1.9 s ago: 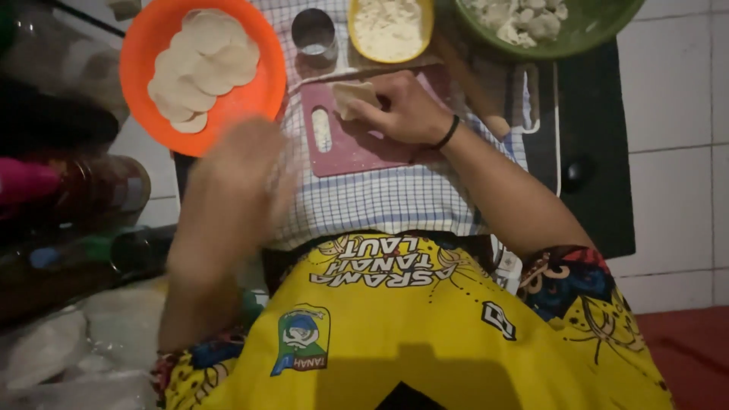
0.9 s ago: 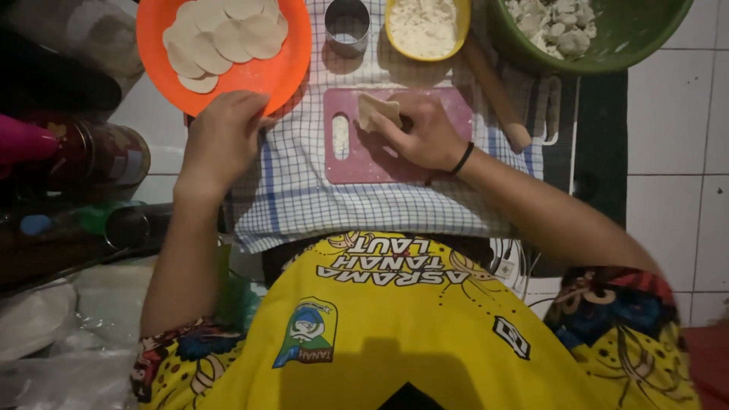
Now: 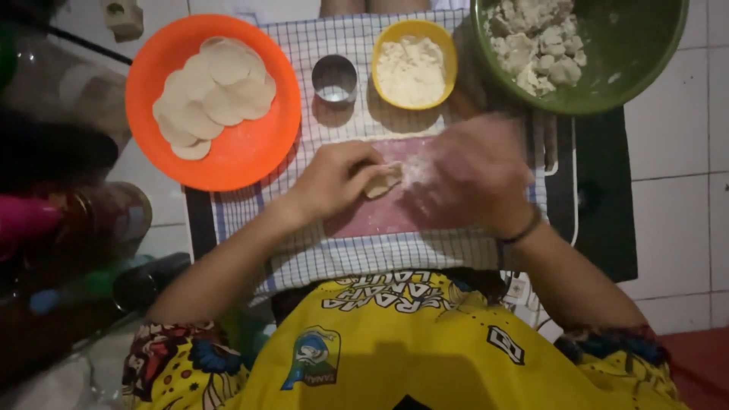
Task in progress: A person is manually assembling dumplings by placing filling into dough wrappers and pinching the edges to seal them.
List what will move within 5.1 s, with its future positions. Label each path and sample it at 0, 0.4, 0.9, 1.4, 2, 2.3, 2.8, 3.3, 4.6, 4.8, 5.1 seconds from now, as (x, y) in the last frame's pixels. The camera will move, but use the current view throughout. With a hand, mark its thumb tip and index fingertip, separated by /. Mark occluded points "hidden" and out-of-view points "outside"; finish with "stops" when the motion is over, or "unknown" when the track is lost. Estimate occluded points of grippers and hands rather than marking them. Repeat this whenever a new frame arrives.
pale dough wrapper: (384, 180) (386, 157) (378, 156) (372, 158) (371, 165) (376, 150) (368, 131) (371, 127) (371, 137) stops
large green mixing bowl: (579, 32) (563, 38) (583, 57) stops
left hand: (385, 172)/(383, 168) (386, 153)/(385, 155) (379, 146)/(381, 143) (366, 142)/(382, 139) (370, 139)/(386, 140) (368, 140)/(382, 128) (351, 126)/(360, 111) (371, 140)/(370, 120) (360, 131)/(358, 116) (365, 133)/(366, 125) (367, 135)/(368, 131)
right hand: (425, 160)/(429, 136) (520, 86)/(521, 56) (380, 158)/(381, 158) (367, 165)/(369, 157) (373, 158)/(380, 172) (381, 142)/(377, 134) (375, 159)/(378, 107) (380, 143)/(378, 116) (380, 143)/(379, 142) stops

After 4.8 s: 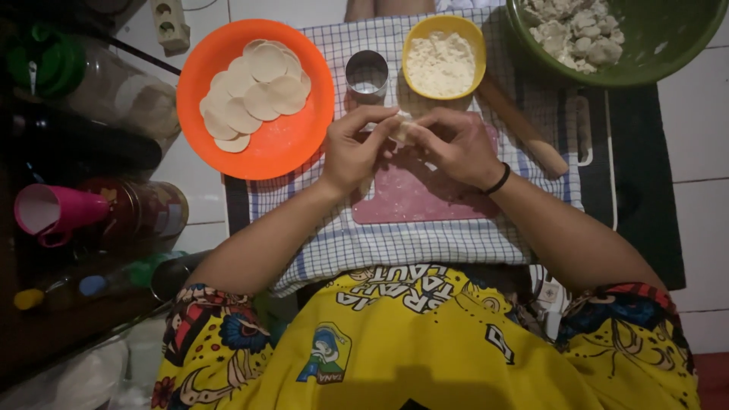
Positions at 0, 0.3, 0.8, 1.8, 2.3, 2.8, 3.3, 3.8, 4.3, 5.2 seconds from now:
left hand: (397, 121)/(398, 114) (400, 123)/(401, 119) (401, 122)/(397, 122) (403, 128)/(403, 120) (404, 134)/(404, 127) (394, 123)/(405, 109) (403, 131)/(404, 133) (401, 132)/(403, 128) (398, 132)/(403, 132) (395, 126)/(401, 119)
right hand: (410, 130)/(410, 131) (409, 131)/(409, 131) (413, 124)/(413, 114) (407, 135)/(403, 118) (405, 144)/(403, 136) (399, 138)/(415, 152) (396, 153)/(398, 144) (400, 145)/(398, 135) (400, 143)/(399, 142) (402, 147)/(407, 144)

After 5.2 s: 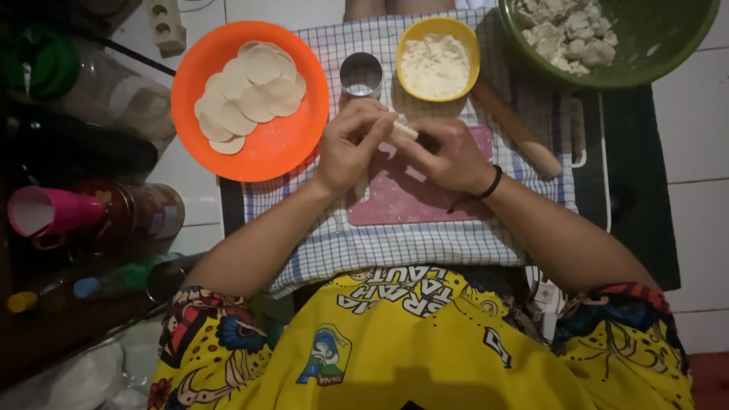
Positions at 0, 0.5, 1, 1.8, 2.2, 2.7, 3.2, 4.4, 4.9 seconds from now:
pale dough wrapper: (401, 130) (402, 138) (401, 141) (406, 148) (407, 145) (405, 142) (401, 127) stops
left hand: (390, 123)/(396, 116) (399, 128)/(400, 129) (407, 142)/(412, 136) (413, 152)/(415, 141) (414, 159)/(417, 141) (414, 158)/(412, 151) (398, 126)/(404, 125) (397, 130)/(404, 132) (397, 127)/(398, 132)
right hand: (397, 144)/(402, 141) (411, 126)/(421, 148) (423, 118)/(432, 151) (416, 123)/(433, 154) (420, 121)/(434, 154) (418, 123)/(432, 150) (411, 127)/(419, 154) (397, 149)/(415, 163) (397, 150)/(418, 163)

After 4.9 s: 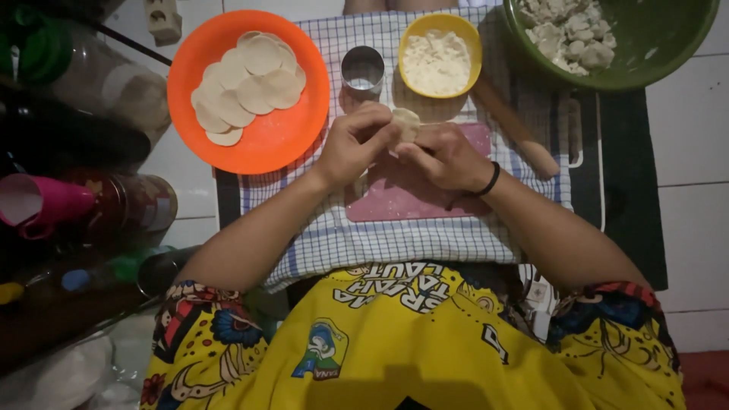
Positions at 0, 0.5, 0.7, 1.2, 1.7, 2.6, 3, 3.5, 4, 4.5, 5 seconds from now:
pale dough wrapper: (403, 126) (399, 128) (397, 122) (393, 136) (397, 124) (397, 140) (400, 143) (399, 141) (400, 142) (403, 130) (407, 139)
left hand: (398, 128)/(399, 132) (400, 133)/(399, 121) (404, 135)/(401, 125) (404, 143)/(404, 135) (412, 149)/(402, 106) (412, 162)/(411, 110) (405, 148)/(411, 139) (404, 145)/(403, 143) (407, 145)/(407, 147) (392, 121)/(397, 133) (400, 133)/(404, 133)
right hand: (397, 150)/(418, 164) (399, 151)/(404, 159) (399, 152)/(403, 162) (395, 150)/(400, 149) (415, 126)/(409, 130) (404, 143)/(418, 166) (407, 139)/(433, 162) (408, 137)/(427, 160) (407, 135)/(432, 159) (402, 139)/(417, 158) (399, 147)/(413, 164)

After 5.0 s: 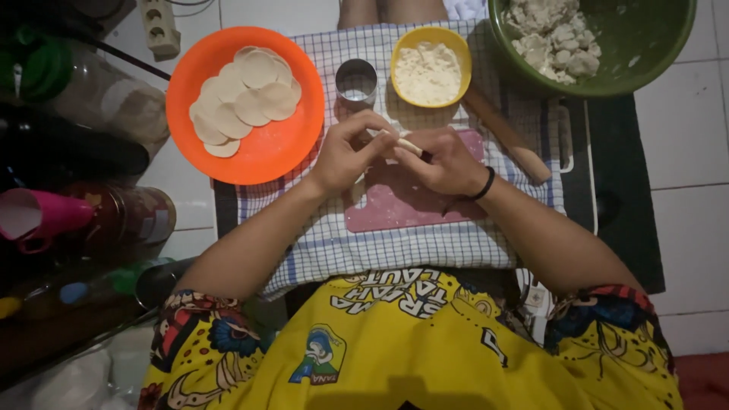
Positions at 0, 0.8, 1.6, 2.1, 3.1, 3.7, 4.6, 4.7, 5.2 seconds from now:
left hand: (393, 138)/(398, 138) (402, 154)/(400, 129) (396, 144)/(395, 140) (395, 141)/(399, 145) (392, 132)/(395, 143) (397, 141)/(397, 143) (395, 142)/(396, 148) (392, 139)/(392, 148) (391, 135)/(397, 136)

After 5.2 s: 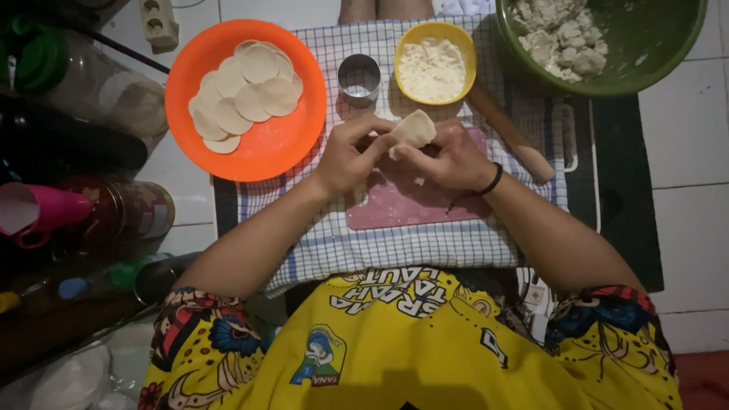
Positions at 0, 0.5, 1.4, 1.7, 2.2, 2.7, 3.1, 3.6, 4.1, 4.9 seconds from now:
pale dough wrapper: (412, 131) (413, 137) (401, 146) (400, 149) (395, 151) (393, 147) (392, 153) (406, 128) (400, 139) (400, 132)
right hand: (401, 155)/(404, 155) (397, 157)/(403, 163) (394, 156)/(409, 165) (403, 146)/(416, 167) (394, 154)/(414, 167) (397, 146)/(415, 166) (395, 151)/(412, 167) (412, 127)/(420, 153) (411, 137)/(421, 164) (411, 131)/(418, 147)

